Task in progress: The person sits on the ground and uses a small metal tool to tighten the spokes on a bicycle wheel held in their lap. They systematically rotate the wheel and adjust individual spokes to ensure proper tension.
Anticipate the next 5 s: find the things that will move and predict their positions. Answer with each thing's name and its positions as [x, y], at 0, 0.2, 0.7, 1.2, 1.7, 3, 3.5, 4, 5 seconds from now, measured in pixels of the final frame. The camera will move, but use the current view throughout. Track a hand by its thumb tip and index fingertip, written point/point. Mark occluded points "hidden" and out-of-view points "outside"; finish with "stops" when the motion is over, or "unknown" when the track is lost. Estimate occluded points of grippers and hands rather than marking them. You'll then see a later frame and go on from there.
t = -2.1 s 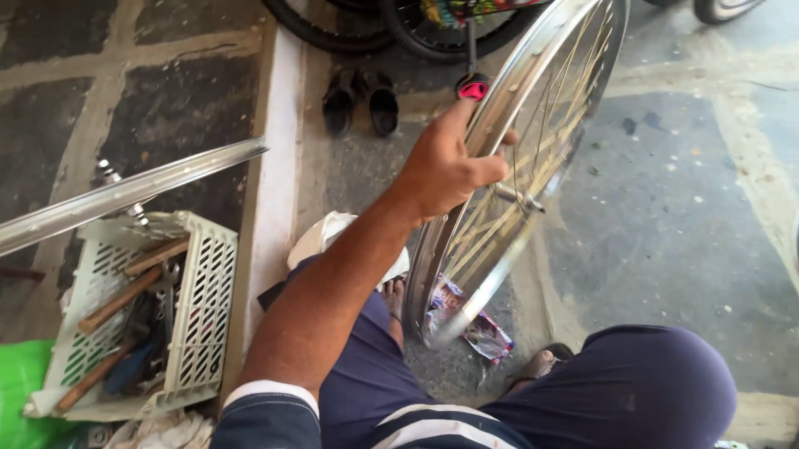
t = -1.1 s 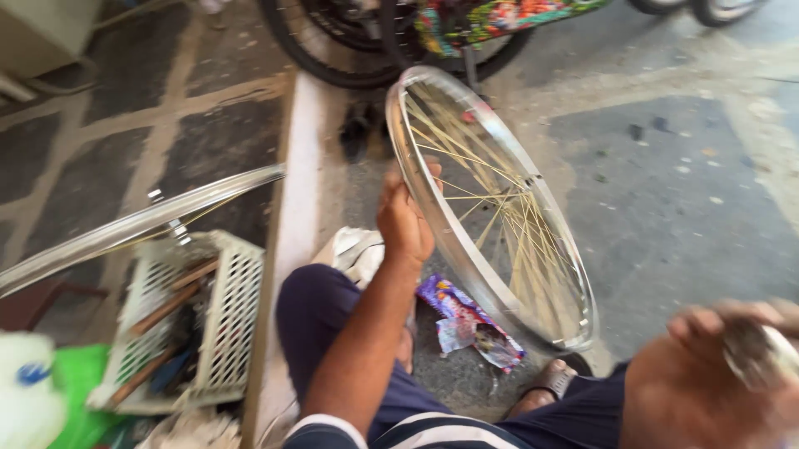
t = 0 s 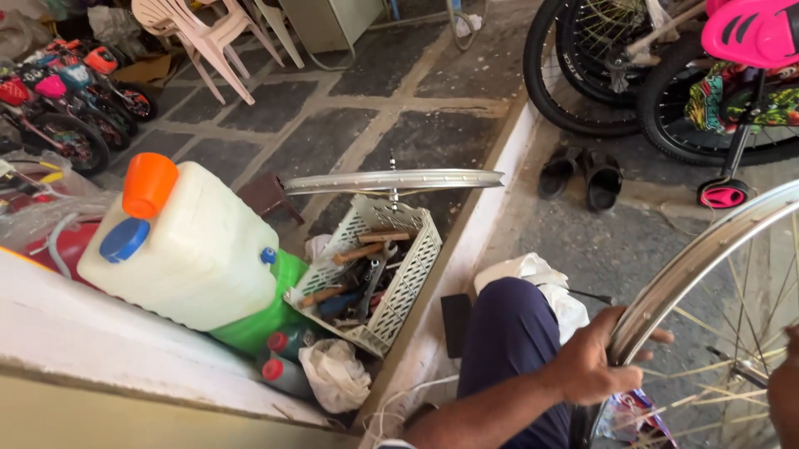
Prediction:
silver bicycle wheel with gold spokes: [743, 362] [730, 350] [707, 336] [708, 317] [706, 299] [693, 305] [702, 297] [712, 312] [728, 318]
left hand: [636, 374]/[643, 319] [630, 377]/[639, 320] [647, 282]/[625, 271] [658, 215]/[671, 178] [654, 218]/[667, 189] [653, 196]/[663, 199] [648, 193]/[654, 201] [654, 203]/[655, 204] [664, 211]/[663, 207]
right hand: [778, 339]/[771, 333] [767, 319]/[758, 324] [718, 295]/[719, 311] [680, 288]/[694, 305] [628, 305]/[648, 300] [569, 315]/[582, 294] [569, 315]/[578, 301] [561, 317]/[573, 297] [574, 317]/[591, 305]

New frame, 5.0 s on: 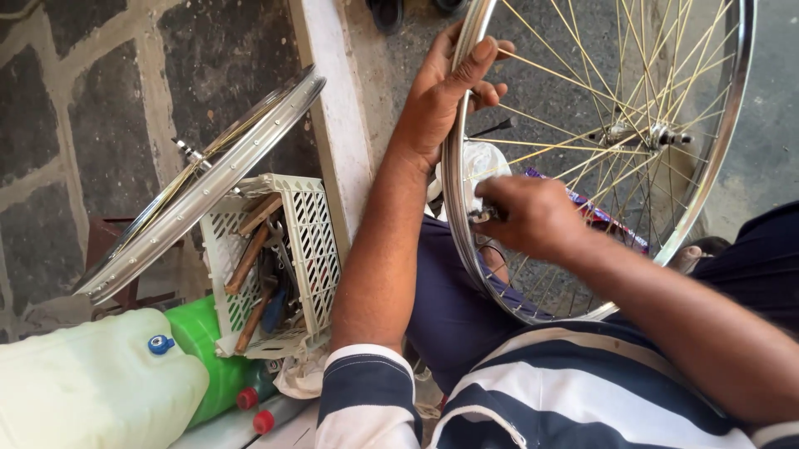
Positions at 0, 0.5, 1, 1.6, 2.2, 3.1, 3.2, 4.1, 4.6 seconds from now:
silver bicycle wheel with gold spokes: [624, 135] [626, 131] [620, 134] [616, 124] [590, 147] [622, 136] [625, 140] [627, 136] [620, 137]
left hand: [483, 52]/[483, 19] [486, 52]/[483, 14] [495, 65]/[483, 13] [497, 60]/[486, 10] [510, 71]/[499, 27] [503, 74]/[489, 18] [506, 76]/[492, 19] stops
right hand: [479, 225]/[486, 199] [480, 225]/[482, 204] [477, 220]/[481, 200] [482, 226]/[486, 210] [489, 226]/[490, 204] [490, 239]/[488, 215] [489, 234]/[486, 215] [491, 243]/[500, 225] [483, 244]/[486, 219]

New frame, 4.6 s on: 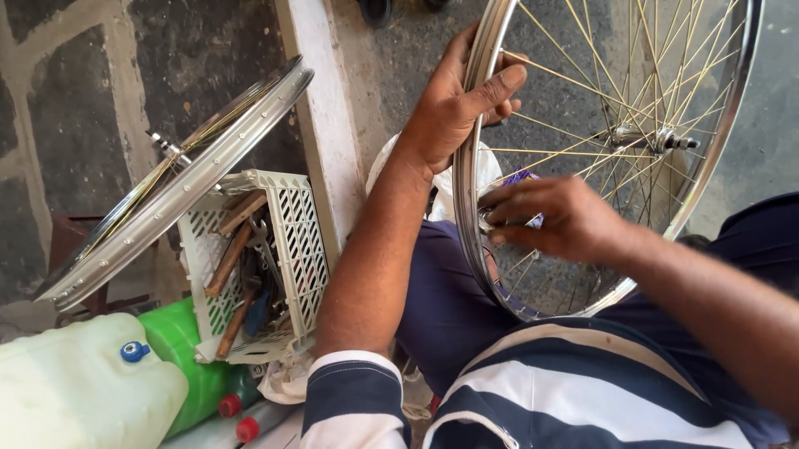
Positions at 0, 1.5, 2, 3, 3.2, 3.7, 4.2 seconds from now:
silver bicycle wheel with gold spokes: [628, 137] [626, 146] [629, 138] [595, 129] [596, 126] [585, 135] [567, 149]
small round metal spoke wrench: [487, 217] [485, 224] [483, 249] [507, 235] [493, 246] [469, 203] [493, 206]
left hand: [515, 78]/[498, 19] [484, 48]/[500, 15] [474, 43]/[493, 36] [467, 53]/[478, 44] [453, 43]/[469, 41] [457, 40]/[472, 44] [482, 33]/[498, 61]
right hand: [489, 246]/[491, 220] [493, 235]/[485, 216] [505, 249]/[484, 242] [525, 240]/[505, 228] [510, 265]/[499, 245] [476, 221]/[473, 204] [500, 213]/[498, 199]

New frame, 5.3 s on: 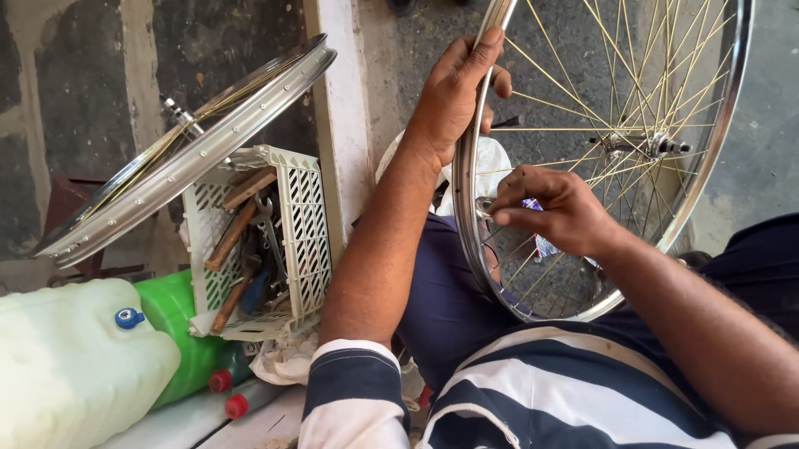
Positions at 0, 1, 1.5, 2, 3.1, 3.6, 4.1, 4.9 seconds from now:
silver bicycle wheel with gold spokes: [622, 142] [627, 135] [630, 136] [638, 143] [615, 142] [627, 143] [634, 141] [628, 140]
small round metal spoke wrench: [486, 207] [490, 206] [488, 209] [499, 214] [518, 181] [494, 197] stops
left hand: [493, 33]/[503, 50] [497, 34]/[506, 44] [501, 34]/[511, 43] [501, 38]/[516, 53] [496, 26]/[521, 13] [497, 30]/[523, 11] [498, 32]/[519, 3] [497, 30]/[522, 18]
right hand: [495, 223]/[495, 205] [484, 217]/[491, 195] [484, 215]/[497, 203] [497, 236]/[494, 203] [512, 197]/[520, 182] [496, 209]/[496, 194] [492, 213]/[499, 190] [491, 213]/[493, 191]

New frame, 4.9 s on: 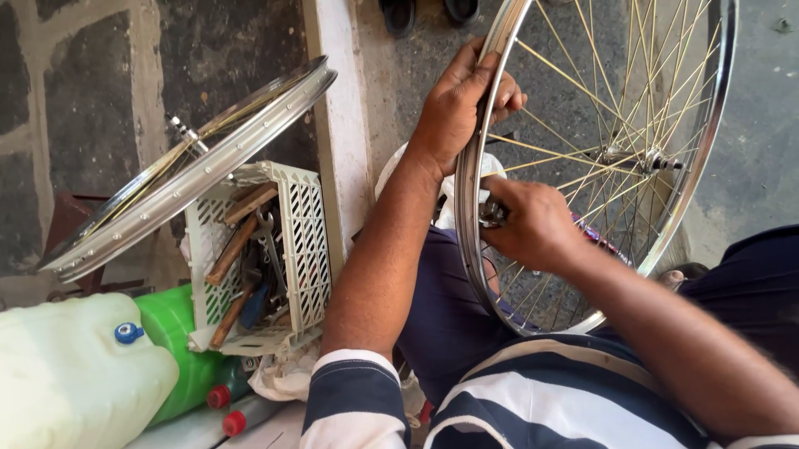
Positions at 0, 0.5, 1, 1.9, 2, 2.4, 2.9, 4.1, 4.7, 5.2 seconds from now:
small round metal spoke wrench: [491, 212] [489, 215] [490, 216] [493, 221] [491, 215] [488, 230] [493, 233] [497, 193] [494, 201] [489, 208]
left hand: [488, 54]/[512, 42] [486, 59]/[506, 37] [488, 59]/[508, 35] [491, 60]/[506, 34] [491, 59]/[506, 33] [497, 54]/[509, 36] [509, 95]/[501, 5] [509, 65]/[493, 16] [512, 67]/[491, 19] [500, 73]/[483, 22]
right hand: [488, 228]/[489, 206] [487, 229]/[497, 218] [493, 235]/[494, 212] [495, 234]/[501, 215] [494, 234]/[501, 218] [489, 250]/[496, 233] [502, 270]/[494, 259] [494, 211]/[495, 189] [489, 221]/[487, 189] [492, 231]/[493, 208]

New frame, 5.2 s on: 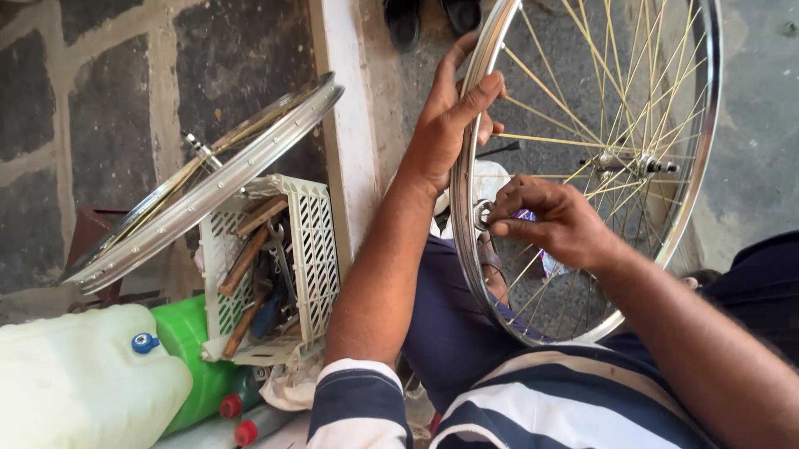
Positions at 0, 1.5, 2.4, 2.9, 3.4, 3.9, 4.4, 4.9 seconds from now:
silver bicycle wheel with gold spokes: [612, 162] [616, 158] [583, 162] [602, 179] [593, 170] [604, 174] [592, 170] [604, 167]
small round metal spoke wrench: [484, 215] [483, 214] [491, 206] [491, 230] [507, 259] [480, 213] [498, 215] [484, 222]
left hand: [492, 83]/[477, 32] [488, 83]/[476, 32] [505, 76]/[488, 25] [498, 51]/[503, 16] [464, 64]/[489, 88] [476, 74]/[496, 99] [489, 68]/[512, 90] [482, 75]/[502, 92]
right hand: [487, 238]/[489, 215] [485, 231]/[476, 203] [494, 217]/[489, 209] [497, 237]/[491, 220] [512, 260]/[505, 245] [485, 225]/[481, 211] [498, 235]/[500, 214] [491, 241]/[493, 214]

